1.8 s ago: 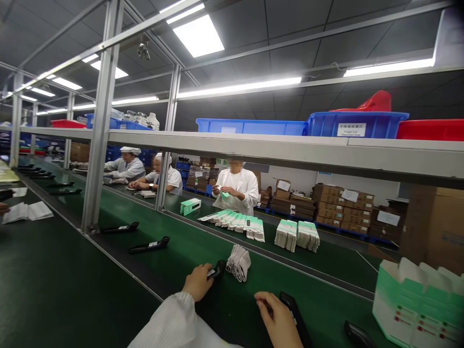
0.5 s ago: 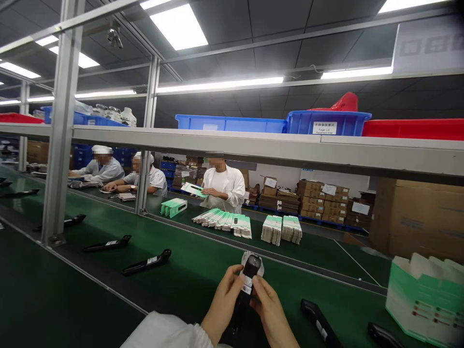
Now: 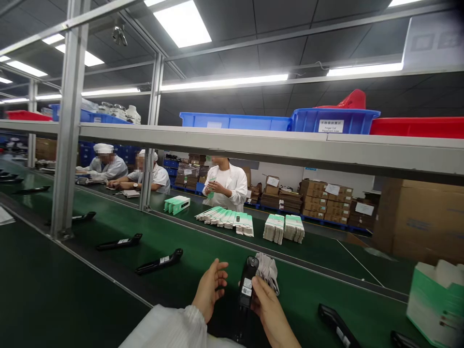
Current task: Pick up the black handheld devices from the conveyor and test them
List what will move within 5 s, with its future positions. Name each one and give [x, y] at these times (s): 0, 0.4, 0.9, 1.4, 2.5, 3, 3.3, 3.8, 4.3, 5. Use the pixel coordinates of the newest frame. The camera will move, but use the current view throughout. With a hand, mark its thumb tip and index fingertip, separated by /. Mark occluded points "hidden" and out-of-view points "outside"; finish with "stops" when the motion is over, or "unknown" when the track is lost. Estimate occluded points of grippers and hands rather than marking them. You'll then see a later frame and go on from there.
black handheld device: [246, 293] [250, 294] [251, 296] [325, 321] stops
black handheld device: [160, 262] [160, 262] [160, 262] [202, 273] [257, 286] [254, 298] [257, 291] [336, 326] stops
black handheld device: [120, 243] [120, 243] [120, 243] [120, 243] [120, 243] [120, 243] [120, 243] [181, 274] [217, 273] [244, 273]
left hand: [219, 258]/[227, 265] [230, 269]/[232, 271] [209, 275]/[212, 260] [210, 266]/[216, 273] [242, 269]/[246, 265] [224, 258]/[231, 267] [233, 269]/[234, 274] [186, 276]/[196, 258] [219, 261]/[226, 267] [250, 278]/[245, 263]
right hand: [253, 276]/[244, 278] [246, 294]/[247, 292] [255, 295]/[254, 279] [246, 288]/[243, 281] [257, 271]/[247, 271] [255, 275]/[245, 284] [255, 300]/[255, 286] [250, 291]/[245, 280] [251, 279]/[249, 276] [256, 268]/[244, 269]

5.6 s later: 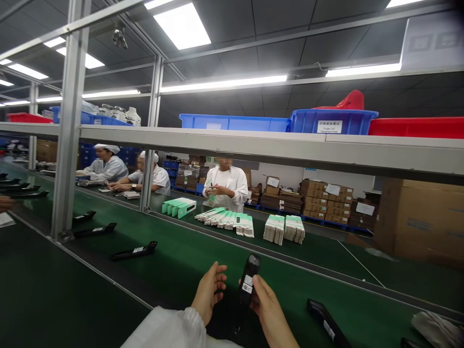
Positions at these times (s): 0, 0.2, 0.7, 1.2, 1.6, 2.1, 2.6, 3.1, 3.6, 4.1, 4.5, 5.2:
black handheld device: [246, 290] [248, 298] [258, 296] [278, 310] [278, 310] [278, 310] [278, 310] [278, 310] [278, 310] [278, 310] hidden hidden
black handheld device: [134, 251] [134, 251] [134, 251] [134, 251] [134, 251] [134, 251] [180, 273] [218, 275] [230, 257] [248, 270] [248, 283] [259, 292]
left hand: [220, 260]/[226, 268] [223, 261]/[229, 271] [233, 274]/[236, 278] unknown
right hand: [255, 275]/[244, 277] [256, 274]/[244, 282] [257, 302]/[257, 291] [228, 321]/[222, 332] [225, 327]/[223, 344] [225, 329]/[222, 340] [223, 333]/[216, 332] [231, 305]/[228, 309] [255, 275]/[246, 277] [256, 270]/[245, 271] [255, 276]/[245, 276] [260, 303]/[259, 292]

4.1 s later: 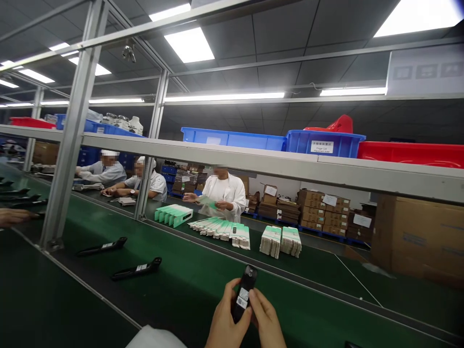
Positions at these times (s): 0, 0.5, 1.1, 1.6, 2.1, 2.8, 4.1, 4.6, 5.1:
black handheld device: [243, 295] [242, 307] [254, 313] [271, 327] [271, 327] [271, 327] [271, 327] [271, 327] hidden
black handheld device: [137, 269] [137, 269] [137, 269] [137, 269] [198, 287] [229, 286] [249, 315] [266, 325] [266, 325]
black handheld device: [102, 247] [102, 247] [102, 247] [102, 247] [102, 247] [102, 247] [102, 247] [180, 285] [210, 291]
left hand: [249, 299]/[243, 281] [214, 277]/[224, 290] [239, 303]/[237, 310] [216, 300]/[220, 288] [203, 291]/[205, 288] [240, 293]/[236, 279] [228, 293]/[229, 296] [181, 293]/[185, 274] [212, 276]/[219, 282]
right hand: [251, 288]/[240, 288] [250, 294]/[240, 293] [255, 323]/[254, 311] [233, 328]/[227, 327] [232, 322]/[230, 321] [256, 289]/[246, 290] [250, 322]/[252, 307] [239, 313]/[234, 308] [242, 303]/[241, 299]

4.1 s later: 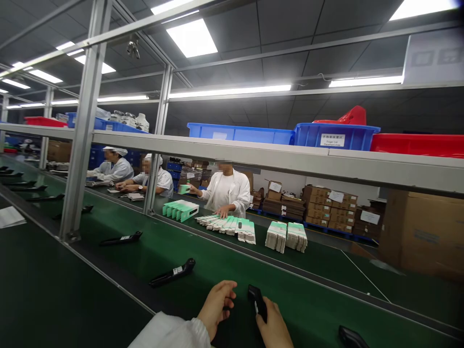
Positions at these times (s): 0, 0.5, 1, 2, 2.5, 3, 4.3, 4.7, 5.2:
black handheld device: [258, 304] [277, 312] [277, 312] [277, 312] [277, 312] [277, 312] hidden hidden hidden
black handheld device: [173, 273] [190, 275] [220, 280] [256, 286] [258, 296] [262, 299] [359, 343] stops
black handheld device: [120, 239] [120, 239] [120, 239] [120, 239] [120, 239] [120, 239] [196, 275] [229, 282] [247, 277]
left hand: [235, 284]/[236, 286] [190, 282]/[193, 265] [219, 267]/[226, 273] [256, 300]/[253, 275] [229, 267]/[237, 275] [239, 284]/[240, 289] [196, 283]/[199, 275] [226, 265]/[236, 273] [252, 287]/[246, 269]
right hand: [256, 311]/[259, 297] [246, 302]/[241, 298] [249, 293]/[248, 290] [260, 280]/[248, 278] [260, 285]/[250, 282] [256, 304]/[257, 297] unknown

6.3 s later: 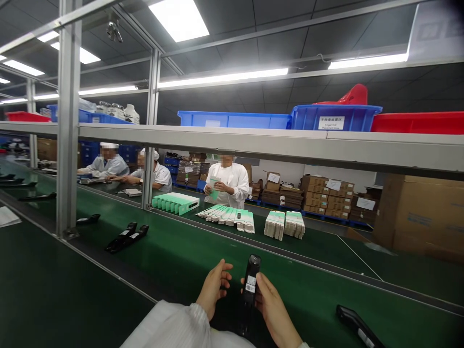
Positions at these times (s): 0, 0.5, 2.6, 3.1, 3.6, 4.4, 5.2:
black handheld device: [250, 290] [262, 288] [309, 297] hidden hidden hidden hidden
black handheld device: [131, 239] [131, 239] [131, 239] [131, 239] [190, 266] [246, 264] [264, 280]
black handheld device: [121, 237] [121, 237] [121, 237] [121, 237] [121, 237] [121, 237] [209, 265]
left hand: [225, 257]/[232, 267] [233, 267]/[235, 272] [244, 293]/[252, 306] [208, 268]/[209, 255] [203, 262]/[205, 260] [250, 276]/[245, 257] [209, 274]/[207, 271]
right hand: [258, 271]/[247, 274] [258, 283]/[256, 283] unknown

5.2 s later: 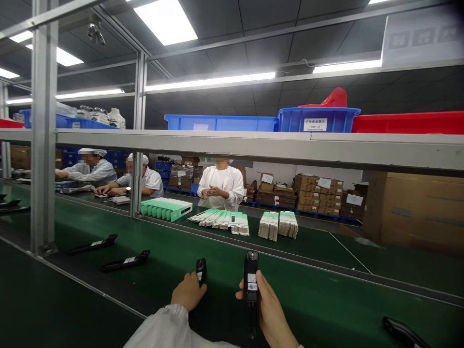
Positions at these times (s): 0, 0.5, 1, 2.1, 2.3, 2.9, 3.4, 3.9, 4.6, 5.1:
black handheld device: [252, 288] [255, 290] [255, 292] [363, 327] stops
black handheld device: [200, 275] [219, 283] [225, 290] [244, 288] [246, 289] [254, 293] [276, 302] [305, 315] stops
black handheld device: [125, 261] [125, 261] [125, 261] [125, 261] [125, 261] [221, 287] [236, 275] [244, 293] [250, 295] [254, 289]
black handheld device: [92, 245] [92, 245] [92, 245] [92, 245] [92, 245] [92, 245] [92, 245] [92, 245] [92, 245] [170, 281]
left hand: [202, 284]/[200, 280] [218, 273]/[223, 274] [223, 264]/[236, 276] [240, 277]/[242, 269] [191, 281]/[197, 257] [222, 265]/[230, 276] [242, 284]/[238, 268] [223, 264]/[233, 272] [233, 279]/[236, 290] [182, 283]/[188, 265]
right hand: [259, 268]/[243, 280] [264, 266]/[247, 265] [261, 267]/[248, 278] [255, 274]/[248, 272] [257, 274]/[249, 274] [251, 285]/[248, 294] [253, 278]/[247, 275] [253, 275]/[242, 276] [250, 305]/[250, 287] [244, 294]/[238, 286]

